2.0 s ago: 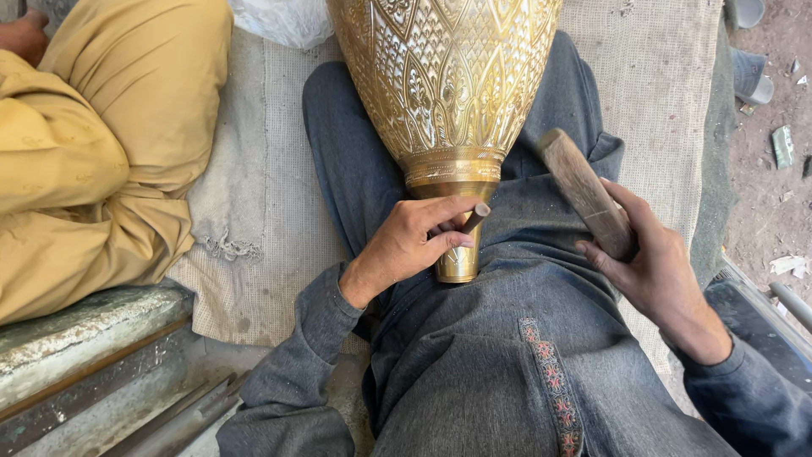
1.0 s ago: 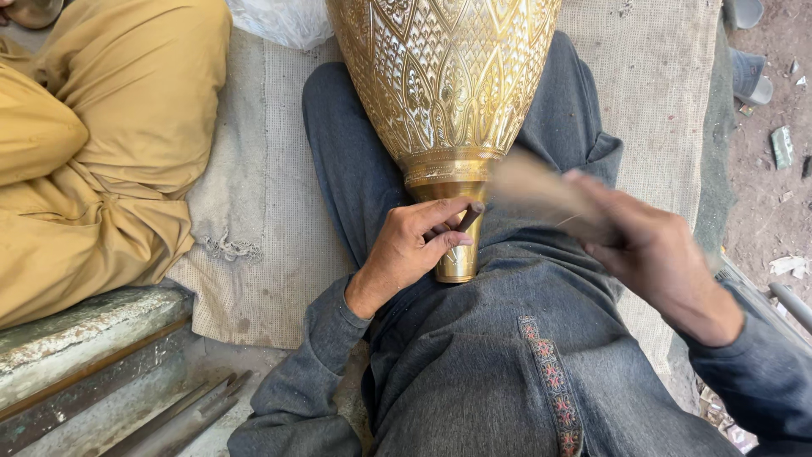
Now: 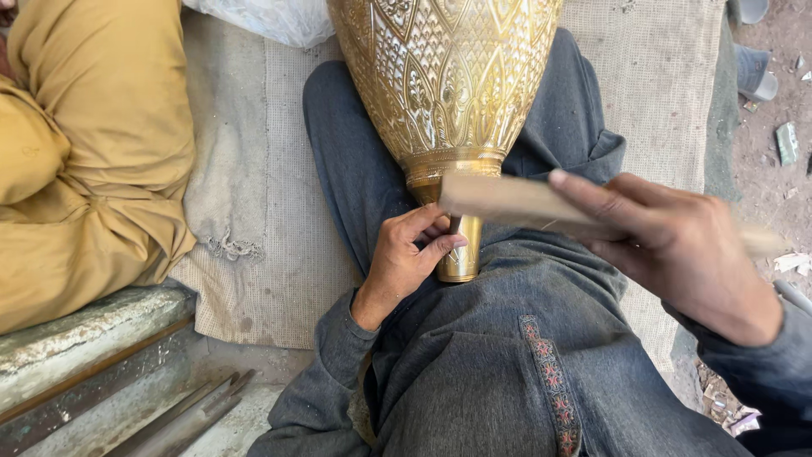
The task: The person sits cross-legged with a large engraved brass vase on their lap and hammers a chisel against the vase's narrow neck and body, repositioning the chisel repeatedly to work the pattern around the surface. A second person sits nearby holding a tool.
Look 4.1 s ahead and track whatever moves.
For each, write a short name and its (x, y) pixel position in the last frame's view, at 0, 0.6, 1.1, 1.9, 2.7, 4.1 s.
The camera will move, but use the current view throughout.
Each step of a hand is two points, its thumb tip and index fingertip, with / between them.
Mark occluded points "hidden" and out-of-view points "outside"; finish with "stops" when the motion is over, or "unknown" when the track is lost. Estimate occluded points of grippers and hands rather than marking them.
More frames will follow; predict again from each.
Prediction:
small steel chisel: (454, 228) (458, 230) (468, 233) (443, 232) (421, 227) (434, 227)
wooden mallet stick: (606, 216) (601, 211) (599, 192) (617, 205) (611, 184) (593, 187)
left hand: (465, 240)/(461, 203) (464, 247)/(468, 212) (469, 250)/(475, 215) (457, 242)/(450, 222) (436, 235)/(419, 210) (448, 237)/(425, 203)
right hand: (576, 246)/(557, 183) (584, 240)/(587, 163) (586, 220)/(582, 156) (557, 232)/(518, 183) (549, 222)/(512, 162) (545, 233)/(508, 167)

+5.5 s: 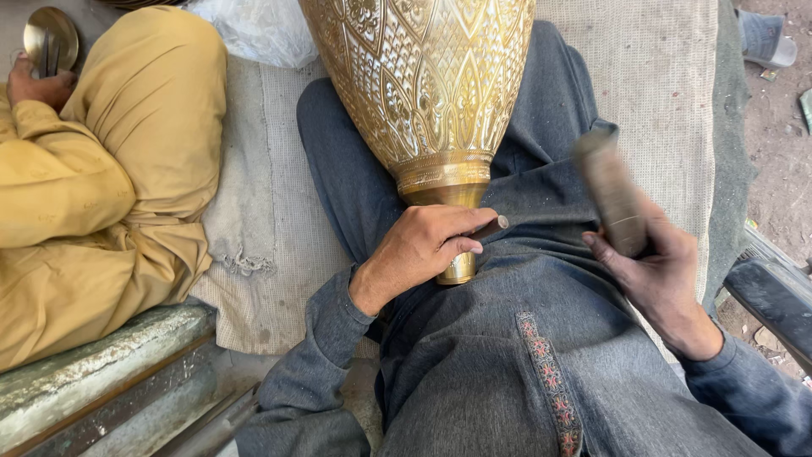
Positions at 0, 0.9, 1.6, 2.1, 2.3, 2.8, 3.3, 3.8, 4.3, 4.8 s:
small steel chisel: (488, 228) (428, 238) (437, 236) (466, 224) (479, 226) (493, 241) (490, 237) (429, 233) (430, 251) (437, 248)
wooden mallet stick: (618, 209) (609, 197) (601, 195) (605, 190) (619, 233) (599, 244) (594, 241) (605, 229) (602, 212) (603, 210)
left hand: (479, 250)/(492, 213) (448, 243)/(422, 218) (452, 244)/(426, 210) (474, 246)/(468, 205) (478, 251)/(481, 207) (481, 258)/(503, 225) (479, 258)/(500, 222) (446, 241)/(423, 216) (447, 252)/(422, 231) (453, 250)/(439, 247)
right hand: (589, 238)/(610, 207) (571, 224)/(544, 160) (558, 229)/(511, 173) (582, 228)/(597, 147) (590, 258)/(587, 193) (587, 270)/(595, 227) (592, 271)/(595, 213) (588, 251)/(576, 190) (554, 226)/(498, 196) (559, 220)/(501, 193)

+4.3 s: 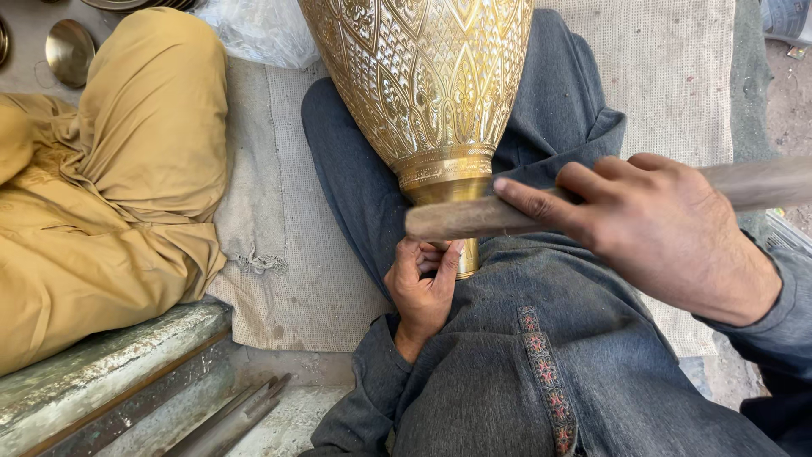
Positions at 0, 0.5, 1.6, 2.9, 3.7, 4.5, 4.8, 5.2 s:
small steel chisel: (440, 246) (448, 243) (481, 225) (461, 220) (478, 234) (466, 225) (448, 226) (411, 212)
wooden mallet stick: (615, 203) (616, 200) (610, 216) (625, 188) (627, 219) (616, 172) (603, 163) (633, 154)
left hand: (458, 246)/(433, 227) (464, 245)/(450, 242) (478, 248)/(491, 211) (471, 237)/(460, 201) (483, 246)/(486, 216) (477, 242)/(467, 206) (467, 237)/(449, 206) (427, 217)/(409, 197)
right hand: (566, 218)/(507, 189) (571, 212)/(510, 186) (600, 244)/(625, 177) (582, 217)/(551, 158) (606, 247)/(576, 189) (578, 207)/(553, 143) (547, 200)/(518, 131) (575, 194)/(552, 131)

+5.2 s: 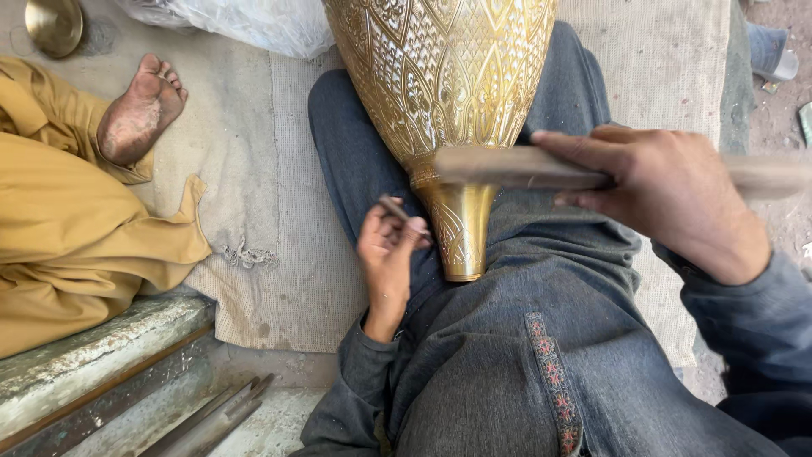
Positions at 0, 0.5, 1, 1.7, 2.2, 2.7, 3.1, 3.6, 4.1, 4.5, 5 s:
small steel chisel: (401, 215) (384, 200) (426, 225) (441, 226) (473, 213) (473, 216) (480, 216) (456, 215) (443, 227) (441, 232) (442, 226)
wooden mallet stick: (622, 171) (589, 171) (583, 189) (608, 176) (628, 208) (622, 212) (602, 216) (595, 173) (589, 167) (611, 193) (603, 199)
left hand: (417, 220)/(400, 199) (399, 199)/(380, 184) (444, 229)/(419, 206) (456, 231)/(437, 211) (480, 234)/(475, 188) (476, 236)/(478, 198) (481, 239)/(484, 198) (467, 229)/(455, 193) (457, 234)/(437, 205) stops
right hand: (564, 207)/(546, 143) (570, 197)/(596, 158) (533, 209)/(547, 149) (564, 192)/(498, 152) (598, 239)/(585, 169) (599, 246)/(592, 171) (588, 250)/(599, 179) (584, 215)/(567, 139) (559, 207)/(534, 141) (572, 218)/(543, 146) (570, 232)/(542, 171)

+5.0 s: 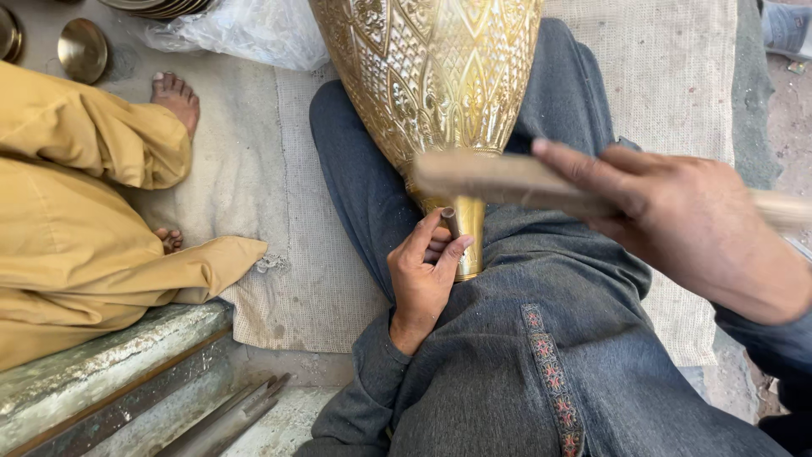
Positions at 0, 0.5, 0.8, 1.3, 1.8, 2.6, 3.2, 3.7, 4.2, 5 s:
small steel chisel: (453, 226) (490, 222) (503, 229) (507, 229) (476, 224) (460, 233) (488, 227) (513, 252) (515, 254) (479, 220)
wooden mallet stick: (615, 193) (643, 227) (632, 228) (620, 238) (642, 229) (613, 206) (632, 237) (647, 253) (615, 257) (627, 226)
left hand: (468, 238)/(449, 208) (494, 244)/(494, 203) (498, 251)/(512, 212) (498, 250)/(516, 212) (484, 242)/(482, 201) (476, 245)/(460, 216) (490, 255)/(493, 212) (501, 267)/(536, 240) (498, 270)/(536, 241) (481, 244)/(490, 205)
right hand: (583, 228)/(551, 167) (611, 250)/(614, 182) (608, 264)/(620, 200) (603, 273)/(615, 214) (614, 254)/(606, 185) (595, 245)/(595, 166) (613, 267)/(605, 197) (613, 273)/(633, 232) (605, 275)/(630, 224) (613, 255)/(624, 193)

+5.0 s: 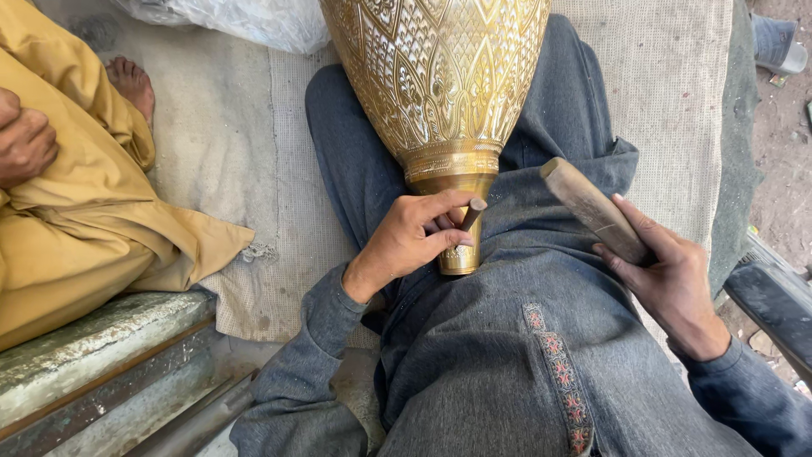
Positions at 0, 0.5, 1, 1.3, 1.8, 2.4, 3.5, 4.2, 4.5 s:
small steel chisel: (469, 216) (490, 225) (480, 217) (450, 218) (441, 232) (466, 222) (484, 225) (441, 234) (443, 238)
wooden mallet stick: (613, 227) (635, 219) (634, 180) (592, 149) (602, 141) (642, 166) (640, 182) (605, 165) (595, 152)
left hand: (471, 240)/(481, 201) (490, 244)/(501, 210) (489, 233)/(484, 194) (465, 228)/(445, 200) (460, 234)/(436, 217) (480, 230)/(465, 213) (488, 244)/(492, 206) (462, 237)/(435, 213) (463, 238)/(438, 220)
right hand: (598, 256)/(612, 195) (617, 244)/(620, 179) (602, 209)/(592, 151) (570, 189)/(531, 132) (543, 177)/(483, 137) (602, 201)/(549, 152) (617, 233)/(610, 154) (566, 188)/(483, 162) (538, 184)/(461, 157)

